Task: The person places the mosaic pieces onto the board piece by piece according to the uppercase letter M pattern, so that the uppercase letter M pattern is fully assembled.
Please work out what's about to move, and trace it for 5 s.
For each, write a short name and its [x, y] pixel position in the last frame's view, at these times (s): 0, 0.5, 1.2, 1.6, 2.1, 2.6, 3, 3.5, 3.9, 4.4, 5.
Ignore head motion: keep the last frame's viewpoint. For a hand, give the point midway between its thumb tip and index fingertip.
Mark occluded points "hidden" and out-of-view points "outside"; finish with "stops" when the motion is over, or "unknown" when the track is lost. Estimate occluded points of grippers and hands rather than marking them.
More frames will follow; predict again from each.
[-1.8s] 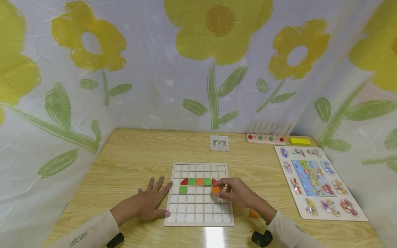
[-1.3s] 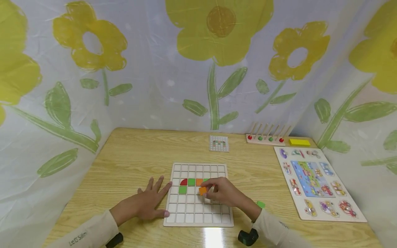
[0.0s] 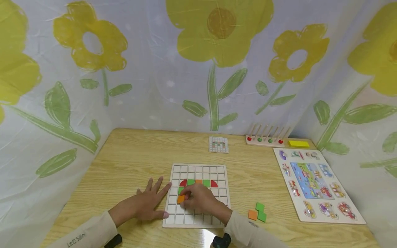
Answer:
right hand: [177, 199] [176, 199] [178, 199] [184, 193] [204, 186] [228, 187] [242, 193] [252, 202] stops

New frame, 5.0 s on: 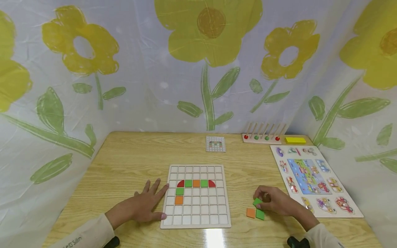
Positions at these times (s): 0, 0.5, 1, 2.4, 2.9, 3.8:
green square tile: [257, 202] [255, 196] [243, 191] [218, 189] [209, 189] [199, 190]
right hand: [249, 201] [246, 195] [236, 191] [212, 188] [203, 188] [194, 189]

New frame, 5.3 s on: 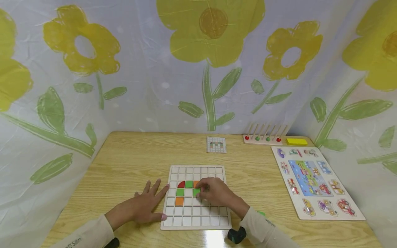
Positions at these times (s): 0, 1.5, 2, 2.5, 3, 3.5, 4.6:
right hand: [192, 191] [242, 202] [254, 214] [253, 213] [252, 213] [252, 214] [248, 206]

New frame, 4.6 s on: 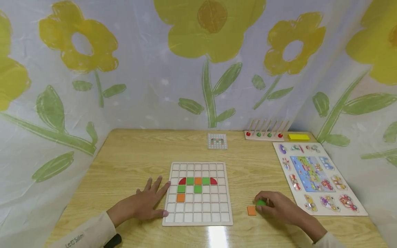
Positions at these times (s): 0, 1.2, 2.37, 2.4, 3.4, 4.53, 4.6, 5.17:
green square tile: [261, 203] [228, 191] [216, 188] stops
right hand: [249, 203] [221, 190] [211, 187] [210, 187] [209, 188] [237, 195] [239, 197] [242, 208]

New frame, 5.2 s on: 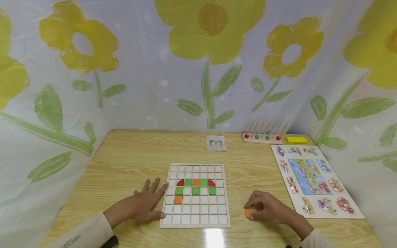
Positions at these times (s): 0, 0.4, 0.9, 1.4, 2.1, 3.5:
orange square tile: [249, 213] [250, 213] [251, 212] [248, 207] [237, 203] [213, 200]
right hand: [240, 210] [240, 210] [241, 211] [237, 206] [228, 204] [207, 198]

